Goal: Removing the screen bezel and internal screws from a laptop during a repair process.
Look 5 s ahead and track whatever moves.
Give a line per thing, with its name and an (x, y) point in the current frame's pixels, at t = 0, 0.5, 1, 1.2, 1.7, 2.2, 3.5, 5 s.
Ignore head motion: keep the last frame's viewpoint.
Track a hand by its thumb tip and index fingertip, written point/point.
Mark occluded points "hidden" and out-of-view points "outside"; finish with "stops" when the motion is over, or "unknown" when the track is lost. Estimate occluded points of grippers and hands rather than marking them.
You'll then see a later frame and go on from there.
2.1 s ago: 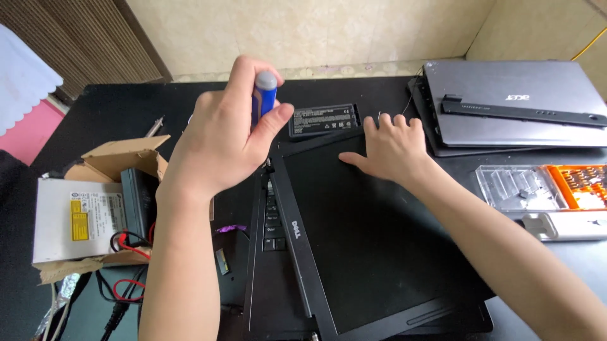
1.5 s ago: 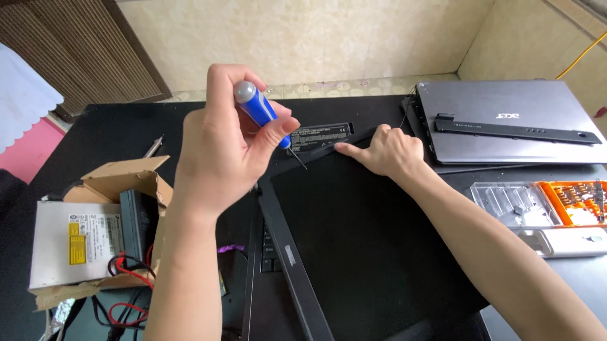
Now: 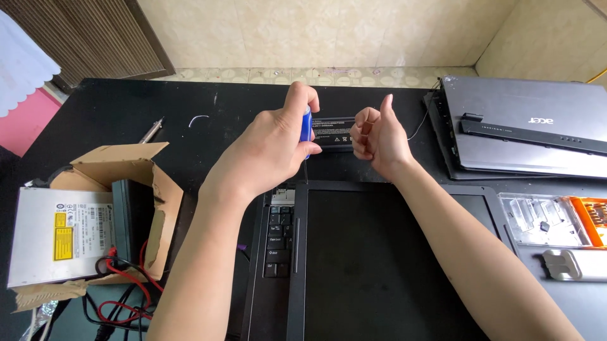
blue and grey screwdriver: (305, 129) (312, 136) (314, 131) (325, 124) (312, 128) (302, 126) (307, 130) (314, 131)
left hand: (314, 150)/(310, 116) (310, 151)/(320, 121) (335, 150)/(317, 113) (312, 130)/(338, 89) (338, 132)/(330, 106) (324, 124)/(317, 98) (334, 140)/(324, 101) (332, 145)/(328, 103)
right hand: (389, 92)/(363, 128) (327, 168)/(318, 139) (305, 158)/(309, 137) (314, 155)/(302, 122) (308, 145)/(318, 93) (301, 155)/(320, 86) (307, 158)/(323, 85) (307, 157)/(311, 95)

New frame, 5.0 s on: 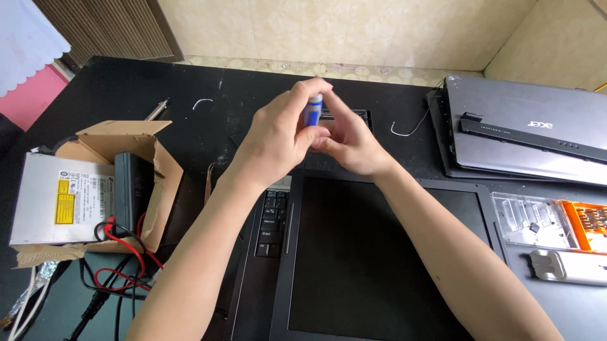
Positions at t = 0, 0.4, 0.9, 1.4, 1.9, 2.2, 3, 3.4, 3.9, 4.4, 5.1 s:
blue and grey screwdriver: (312, 116) (316, 110) (310, 110) (308, 111) (305, 114) (303, 111) (297, 109) (304, 112) (306, 111) (303, 116) (282, 92)
left hand: (328, 129)/(326, 87) (328, 122)/(326, 75) (315, 119)/(323, 74) (322, 119)/(326, 78) (325, 118)/(321, 79) (312, 111)/(323, 75) (309, 106)/(311, 65) (322, 120)/(321, 74) (316, 121)/(318, 78) (322, 118)/(321, 83) (300, 102)/(287, 49)
right hand: (305, 142)/(313, 82) (312, 138)/(319, 82) (307, 138)/(313, 86) (303, 137)/(303, 87) (293, 147)/(295, 95) (298, 138)/(300, 89) (305, 138)/(302, 98) (301, 142)/(303, 98) (301, 139)/(302, 98) (303, 148)/(308, 93) (318, 166)/(301, 129)

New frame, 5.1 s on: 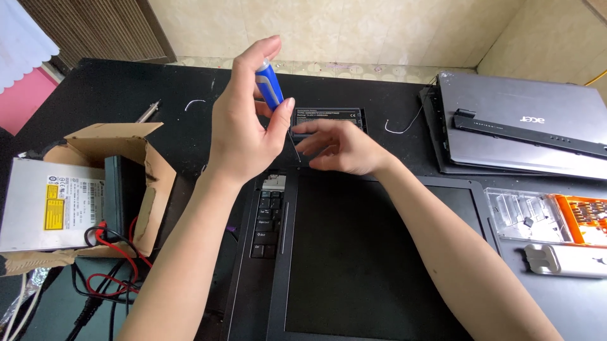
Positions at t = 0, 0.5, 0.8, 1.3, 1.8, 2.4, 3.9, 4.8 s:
blue and grey screwdriver: (272, 92) (292, 108) (294, 108) (235, 72) (256, 83) (267, 96) (274, 102) (286, 130)
black Dell laptop screen with bezel: (386, 251) (386, 251) (385, 250) (386, 237) (378, 236) (375, 252) (394, 267) (393, 265)
left hand: (291, 101)/(276, 48) (305, 117)/(304, 71) (308, 118)/(307, 72) (281, 83)/(209, 2) (302, 98)/(255, 23) (299, 114)/(277, 31) (303, 114)/(277, 69) (301, 153)/(286, 116)
right hand: (312, 166)/(294, 128) (310, 180)/(302, 169) (309, 186)/(311, 174) (313, 186)/(352, 159) (307, 193)/(348, 163) (299, 204)/(338, 176) (302, 192)/(301, 176) (315, 168)/(307, 165)

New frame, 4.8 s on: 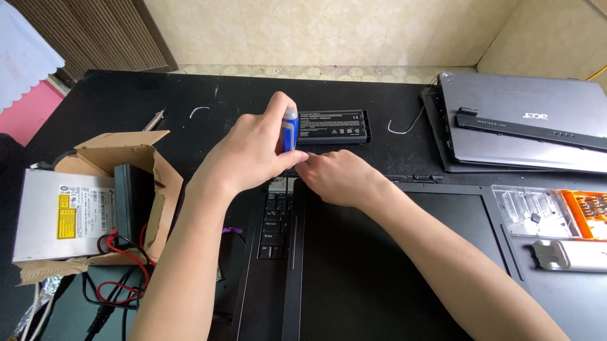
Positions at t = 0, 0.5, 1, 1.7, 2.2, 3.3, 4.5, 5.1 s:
blue and grey screwdriver: (289, 134) (291, 130) (325, 145) (297, 115) (313, 119) (280, 116) (347, 133) (323, 126)
black Dell laptop screen with bezel: (398, 265) (398, 265) (398, 265) (391, 259) (379, 259) (375, 269) (361, 257) (350, 257)
left hand: (304, 157)/(289, 122) (313, 154)/(289, 115) (345, 172)/(325, 130) (319, 138)/(305, 91) (337, 140)/(319, 93) (318, 138)/(279, 75) (347, 151)/(367, 108) (314, 150)/(337, 105)
right hand: (319, 172)/(310, 169) (397, 128)/(395, 137) (544, 193)/(524, 206) (352, 207)/(372, 172) (360, 201)/(396, 182) (368, 196)/(407, 196) (346, 188)/(387, 167) (332, 194)/(370, 177)

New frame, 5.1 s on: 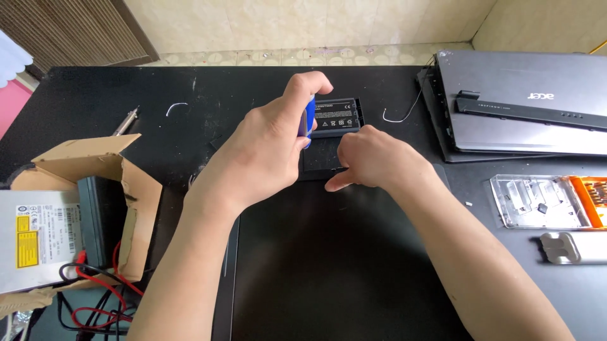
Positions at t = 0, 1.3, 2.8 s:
blue and grey screwdriver: (308, 118) (293, 120) (296, 126)
black Dell laptop screen with bezel: (346, 265) (336, 284) (336, 284)
left hand: (300, 146)/(324, 93) (324, 132)/(299, 95) (305, 142)/(312, 90)
right hand: (325, 190)/(365, 171) (297, 143)/(306, 78) (295, 160)/(297, 70)

